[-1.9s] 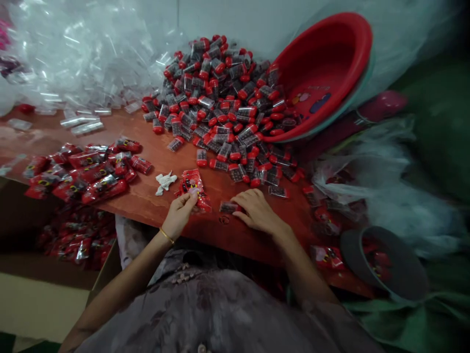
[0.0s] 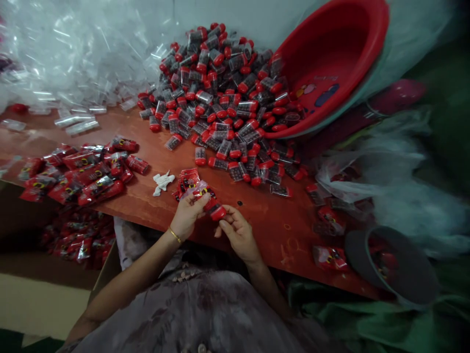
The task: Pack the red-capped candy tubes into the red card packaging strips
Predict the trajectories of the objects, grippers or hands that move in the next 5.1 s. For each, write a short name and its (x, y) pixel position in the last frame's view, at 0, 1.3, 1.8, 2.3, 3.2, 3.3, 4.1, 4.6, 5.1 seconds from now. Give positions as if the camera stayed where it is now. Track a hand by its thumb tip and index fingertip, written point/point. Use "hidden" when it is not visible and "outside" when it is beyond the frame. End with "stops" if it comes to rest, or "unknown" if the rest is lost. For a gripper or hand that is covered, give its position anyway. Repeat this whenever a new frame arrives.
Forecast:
bunch of packaged candy tubes: (84, 172) (84, 172) (66, 185) (79, 236) stops
red printed packaging sleeve: hidden hidden hidden hidden hidden hidden hidden (186, 182) (196, 186)
left hand: (213, 195)/(210, 199) (109, 158)/(85, 142) (125, 161)/(123, 155) (63, 208)/(52, 187) (166, 183)/(170, 177) (166, 183)/(170, 176) (196, 188)/(194, 183) (188, 182)/(191, 174) (201, 191)/(200, 194)
right hand: (220, 219)/(218, 209) (223, 209)/(219, 205) (225, 208)/(219, 206) (196, 150)/(194, 150) (191, 151)/(188, 146) (198, 155)/(195, 150) (217, 205)/(209, 196) (200, 192)/(200, 185) (200, 193)/(200, 205)

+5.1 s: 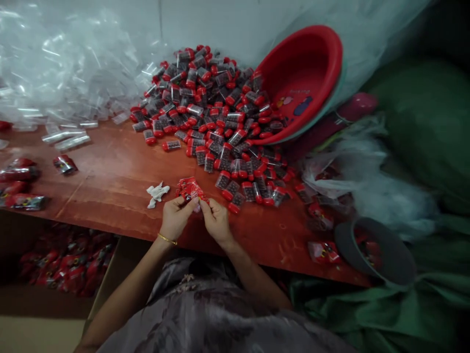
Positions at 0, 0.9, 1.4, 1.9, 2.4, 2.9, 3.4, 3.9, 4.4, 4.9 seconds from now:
red-capped candy tube: (236, 203) (234, 212) (234, 217) (232, 208) (225, 225) (223, 223) (222, 214) (212, 209) (211, 213) (213, 208)
red printed packaging sleeve: (195, 195) (198, 202) (202, 201) (208, 206) (206, 206) (206, 202) (203, 199) (198, 196) (195, 200) (205, 194)
left hand: (200, 199)/(199, 202) (208, 200)/(201, 204) (208, 195)/(206, 204) (213, 205)/(209, 209) (207, 199)/(206, 203) (215, 208)/(210, 209) (215, 206)/(212, 209) (209, 199)/(207, 204) (211, 200)/(212, 200) (213, 202)/(214, 213)
right hand: (199, 201)/(200, 214) (235, 216)/(235, 209) (228, 222)/(231, 211) (216, 205)/(219, 210) (226, 232)/(223, 219) (221, 228)/(219, 218) (213, 217)/(216, 211) (216, 216)/(213, 217) (212, 220)/(209, 219) (217, 217)/(214, 223)

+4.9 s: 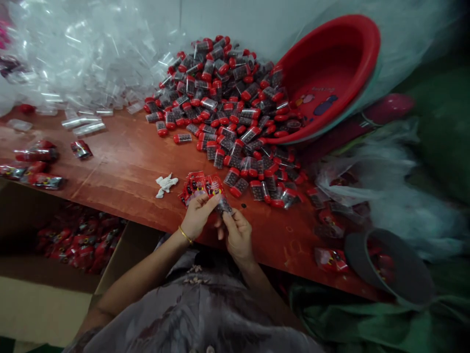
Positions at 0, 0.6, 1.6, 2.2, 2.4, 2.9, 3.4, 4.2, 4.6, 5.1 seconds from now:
red printed packaging sleeve: (214, 188) (210, 196) (72, 162) stops
red-capped candy tube: hidden hidden (233, 207) (234, 210) (234, 210) (234, 212) (242, 203) (237, 209) (233, 212) (232, 218)
red printed packaging sleeve: hidden hidden (199, 185) (199, 186) (199, 186) (197, 188) (213, 189) (213, 194) (209, 196) (214, 198)
left hand: (223, 197)/(222, 208) (225, 199)/(225, 203) (200, 188)/(199, 179) (200, 190)/(200, 185) (199, 191)/(201, 191) (197, 191)/(200, 187) (214, 193)/(211, 192) (215, 190)/(209, 192) (211, 190)/(205, 194) (217, 192)/(213, 197)
right hand: (225, 212)/(221, 218) (218, 211)/(215, 211) (227, 211)/(230, 199) (229, 209)/(230, 200) (230, 209)/(229, 202) (230, 210)/(228, 203) (217, 196)/(215, 208) (245, 214)/(235, 199) (238, 211)/(230, 206) (232, 227)/(232, 205)

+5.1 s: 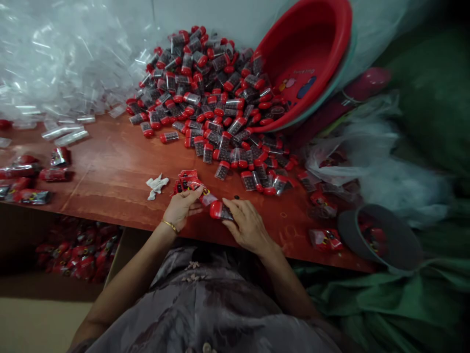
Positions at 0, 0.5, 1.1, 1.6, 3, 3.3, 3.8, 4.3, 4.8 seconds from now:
red-capped candy tube: (222, 212) (218, 207) (211, 202) (208, 196) hidden hidden hidden hidden hidden
red printed packaging sleeve: (203, 194) (205, 190) (197, 186) (191, 182) (88, 167) stops
red-capped candy tube: hidden hidden hidden hidden (220, 193) (222, 198) (224, 198) (230, 193) (229, 197)
red printed packaging sleeve: hidden hidden hidden hidden (187, 187) (187, 187) (188, 185) (198, 189) (195, 191)
right hand: (225, 220)/(222, 198) (217, 215)/(217, 196) (211, 206)/(212, 188) (213, 198)/(210, 201) (216, 197)/(216, 186) (219, 209)/(219, 196) (220, 208)/(220, 196) (205, 191)/(201, 199) (218, 195)/(230, 191)

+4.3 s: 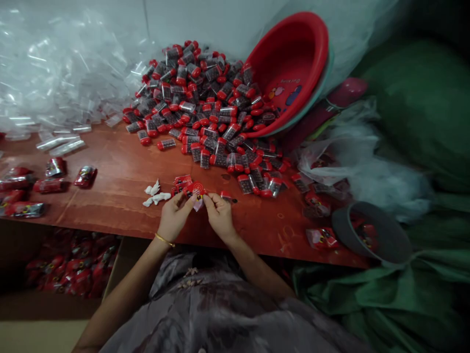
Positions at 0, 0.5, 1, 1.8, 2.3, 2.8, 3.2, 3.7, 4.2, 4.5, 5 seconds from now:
red-capped candy tube: (228, 197) (227, 201) (227, 215) (221, 215) (220, 209) (210, 206) (205, 208) (201, 208) (197, 205) hidden hidden
red printed packaging sleeve: (197, 194) (194, 196) (199, 202) (203, 203) (201, 196) (194, 193) (186, 194) (186, 197) (188, 200) (149, 183) (82, 186)
right hand: (204, 196)/(200, 204) (216, 200)/(227, 195) (226, 219)/(223, 213) (218, 219)/(218, 221) (218, 212)/(215, 213) (209, 210)/(206, 213) (204, 214)/(203, 213) (208, 213)/(203, 214) (198, 209)/(199, 212) (212, 193)/(212, 193) (219, 205)/(219, 193)

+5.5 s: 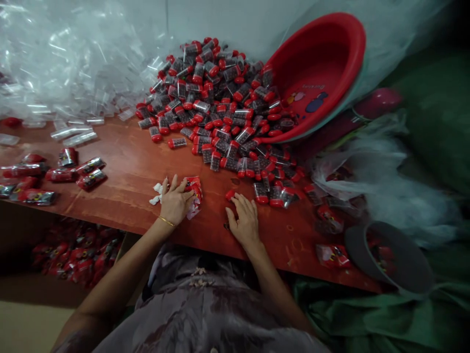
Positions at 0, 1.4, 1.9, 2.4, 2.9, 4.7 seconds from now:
red-capped candy tube: (232, 198) (236, 201) (236, 215) (225, 221) (220, 212) (218, 211)
red printed packaging sleeve: (193, 191) (201, 200) (207, 201) (214, 212) (209, 199) (205, 198)
left hand: (195, 197)/(197, 196) (205, 195)/(201, 196) (207, 194)/(203, 200) (215, 201)/(213, 201) (220, 208)/(215, 203) (226, 207)/(225, 207)
right hand: (229, 209)/(230, 198) (230, 205)/(234, 194) (242, 218)/(234, 213) (231, 223)/(223, 221) (225, 213)/(220, 212) (215, 215)/(209, 211)

